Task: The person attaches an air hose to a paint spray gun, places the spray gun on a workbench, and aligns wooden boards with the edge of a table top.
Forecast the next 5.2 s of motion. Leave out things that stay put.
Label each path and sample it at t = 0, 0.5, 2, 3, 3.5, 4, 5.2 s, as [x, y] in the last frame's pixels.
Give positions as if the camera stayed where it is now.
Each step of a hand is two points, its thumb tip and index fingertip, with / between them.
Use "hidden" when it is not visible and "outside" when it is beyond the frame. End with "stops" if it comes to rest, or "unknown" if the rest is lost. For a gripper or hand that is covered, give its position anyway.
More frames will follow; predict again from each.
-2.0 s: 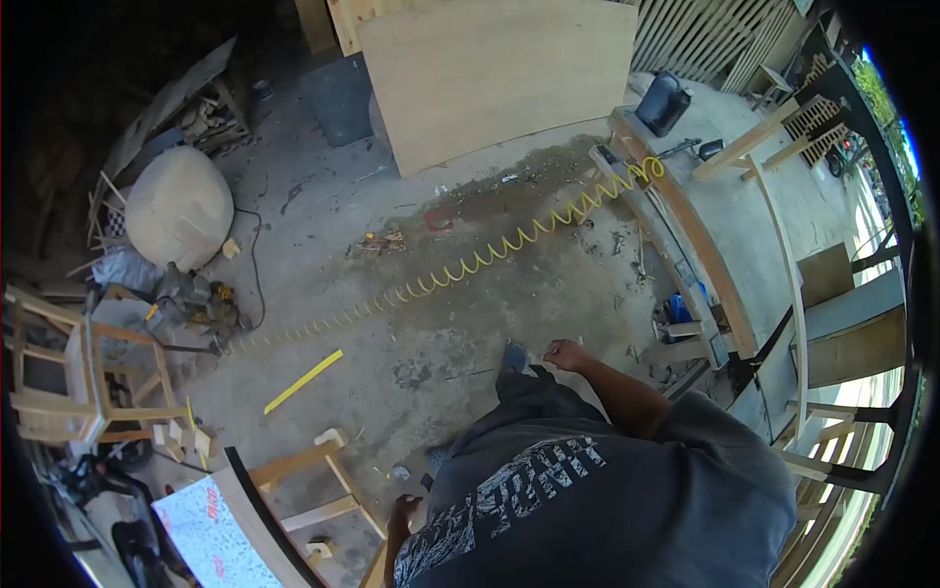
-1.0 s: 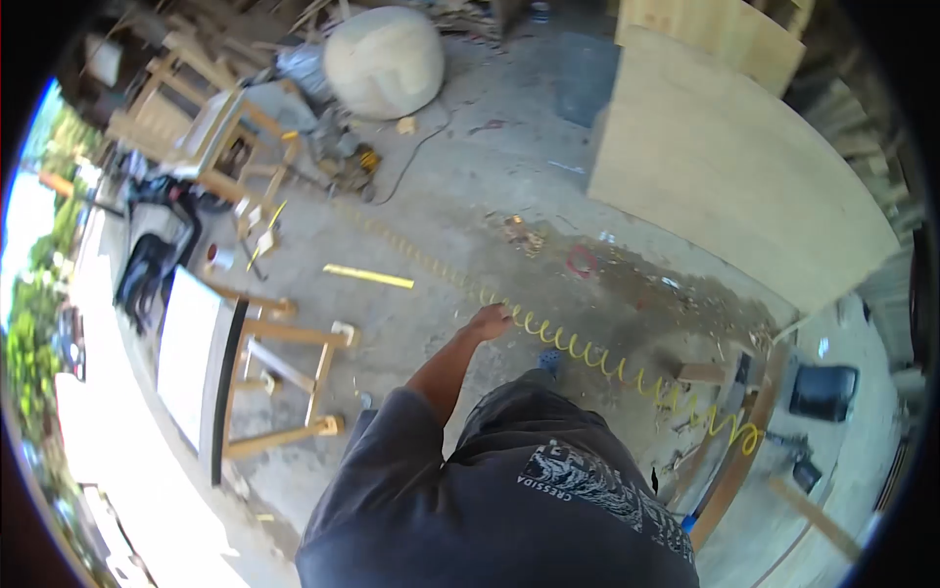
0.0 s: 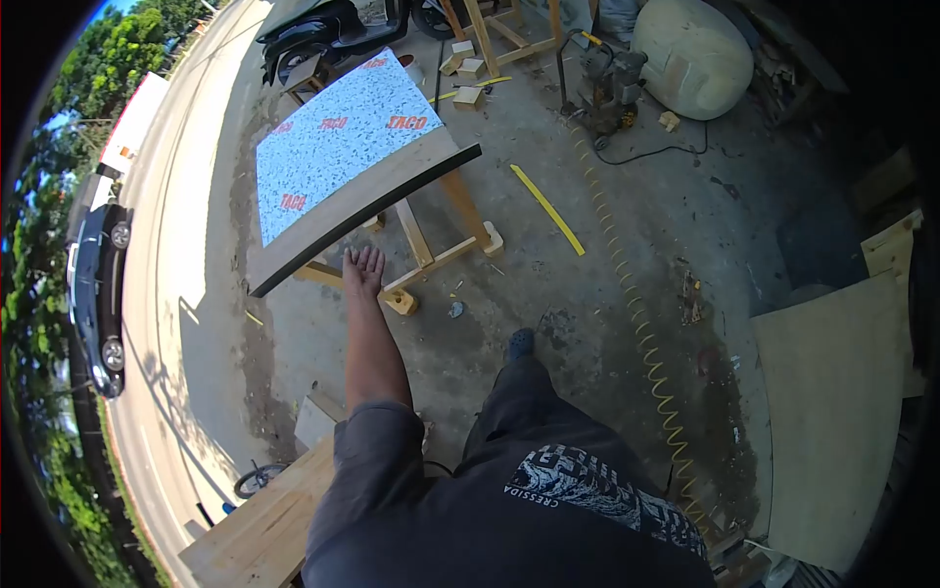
long L-shaped wooden board: [360, 198] [357, 191] [363, 192] [363, 204] [360, 203] [358, 196] [394, 181]
left hand: [349, 250]/[360, 252] [321, 224]/[334, 222] [317, 228]/[332, 223] [317, 222]/[340, 222] [317, 223]/[340, 225] [317, 224]/[339, 227] [325, 222]/[346, 225]
right hand: [653, 483]/[648, 482] [652, 415]/[646, 420] [638, 407]/[633, 412] [623, 421]/[621, 424] [623, 418]/[621, 421] [627, 401]/[624, 403] [634, 400]/[631, 405]

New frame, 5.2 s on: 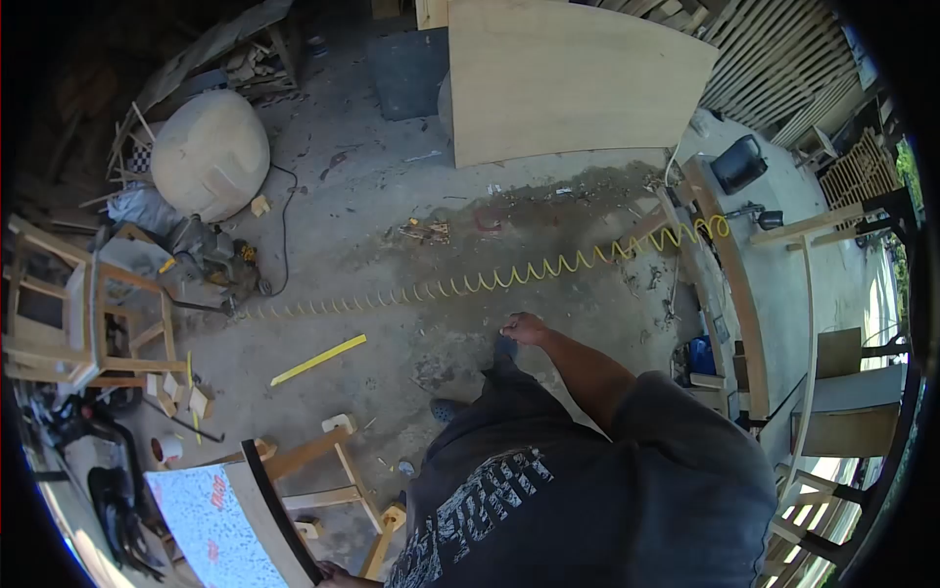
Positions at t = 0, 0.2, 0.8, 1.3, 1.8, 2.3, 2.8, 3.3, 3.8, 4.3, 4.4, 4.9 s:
left hand: [308, 585]/[312, 567] [303, 537]/[316, 525] [336, 394]/[350, 401] [312, 365]/[314, 369] [282, 270]/[285, 272] [223, 196]/[226, 201] [229, 182]/[232, 186] [219, 130]/[221, 134] [214, 128]/[218, 132] [209, 107]/[209, 114] [204, 109]/[201, 117] [177, 99]/[168, 109]
right hand: [502, 333]/[507, 333] [509, 336]/[514, 334] [526, 299]/[534, 302] [512, 246]/[514, 251] [465, 192]/[470, 198] [408, 140]/[411, 139] [340, 82]/[344, 84] [307, 52]/[311, 54] [289, 51]/[293, 51] [246, 61]/[249, 61] [242, 63]/[246, 63] [225, 80]/[228, 80]

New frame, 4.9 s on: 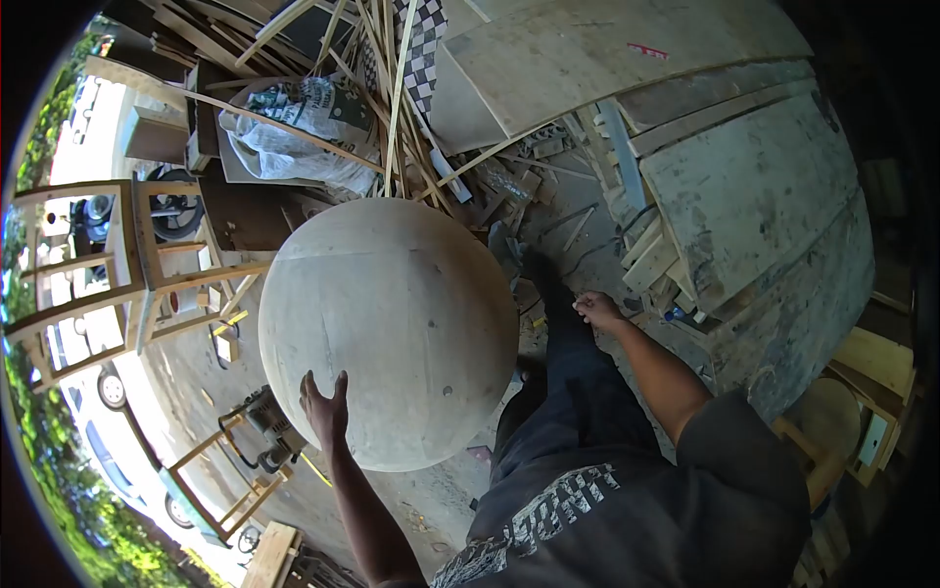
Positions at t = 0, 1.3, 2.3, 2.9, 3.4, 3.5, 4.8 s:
short thin wooden stick: hidden hidden hidden [347, 520] [288, 549] [283, 546] [207, 528]
left hand: [343, 378]/[306, 374] [376, 351]/[331, 344] outside outside outside outside [211, 546]/[215, 541]
right hand: [575, 302]/[579, 304] [512, 221]/[515, 215] [491, 474]/[495, 467] [355, 524]/[353, 519] [293, 551]/[293, 548] [290, 549]/[290, 547] [218, 538]/[215, 534]

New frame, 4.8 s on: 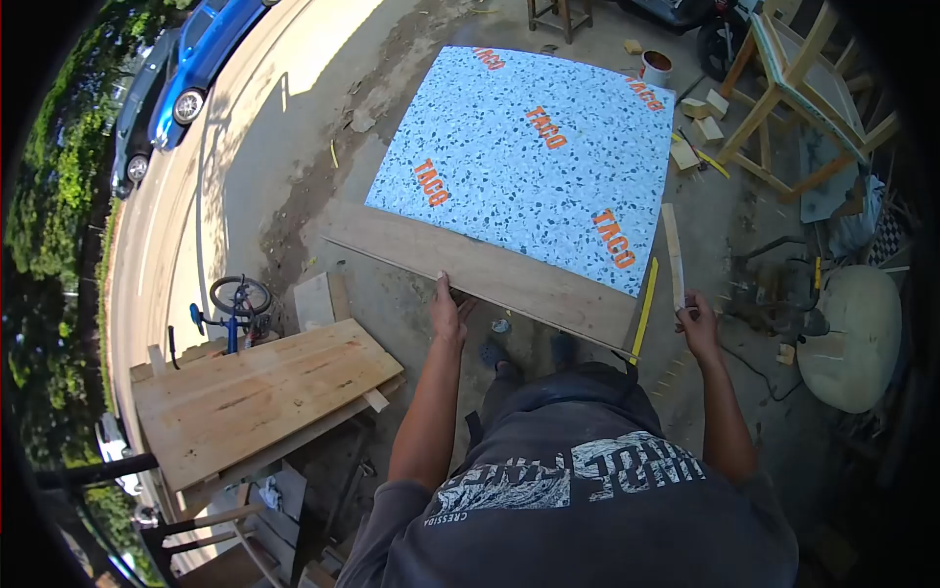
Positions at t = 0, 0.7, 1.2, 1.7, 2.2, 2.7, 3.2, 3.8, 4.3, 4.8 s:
long L-shaped wooden board: [477, 276] [405, 319] [389, 325] [459, 287] [474, 276] [476, 276] [477, 275] [478, 270] [490, 272] [486, 276]
short thin wooden stick: [676, 262] [522, 260] [472, 278] hidden hidden hidden hidden hidden hidden hidden
left hand: [441, 273]/[455, 275] [317, 292]/[338, 281] [312, 337]/[330, 328] [417, 292]/[435, 292] [442, 275]/[454, 281] [442, 273]/[453, 277] [443, 270]/[453, 276] [436, 273]/[450, 275] stops
right hand: [680, 309]/[681, 295] [571, 299]/[569, 281] [525, 298]/[520, 278] [610, 322]/[611, 291] [623, 314]/[629, 294] [625, 298]/[630, 289] [627, 296]/[631, 287] [634, 290]/[636, 286] [637, 290]/[638, 288] [629, 299]/[630, 294]

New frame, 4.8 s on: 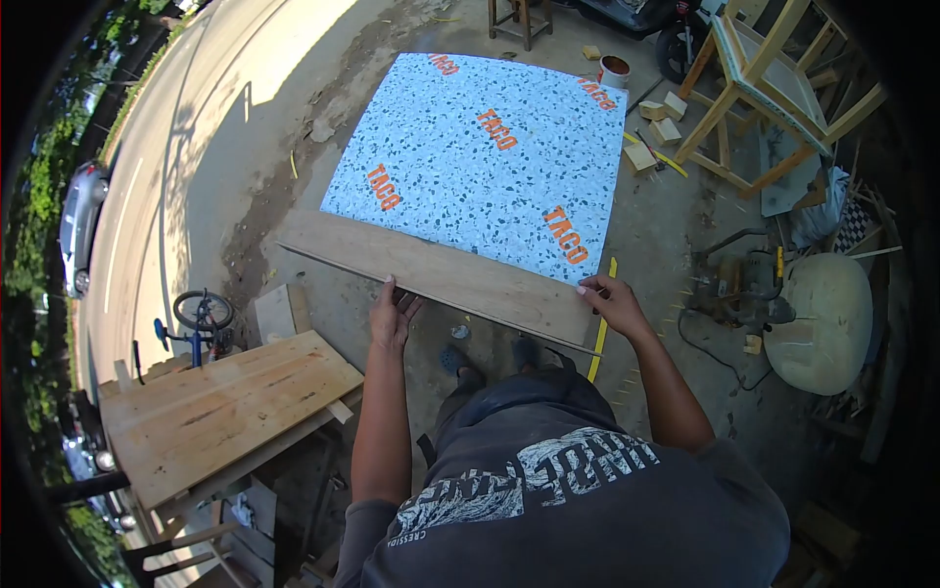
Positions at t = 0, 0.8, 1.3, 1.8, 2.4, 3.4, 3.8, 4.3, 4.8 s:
long L-shaped wooden board: [438, 276] [398, 323] [443, 276] [451, 283] [453, 291] [440, 269] stops
short thin wooden stick: hidden [419, 279] [631, 227] [649, 333] [618, 384] [591, 416] [533, 549] outside outside
left hand: [389, 279]/[401, 278] [349, 330]/[362, 323] [386, 278]/[398, 275] [385, 274]/[397, 276] [384, 273]/[405, 277] [362, 374]/[369, 375] [411, 398]/[409, 394] [504, 490]/[505, 478] outside
right hand: [582, 292]/[583, 288] [462, 286]/[461, 272] [633, 264]/[639, 258] [642, 352]/[648, 352] [613, 394]/[614, 400] [581, 434]/[586, 435] [514, 553]/[518, 553] outside outside

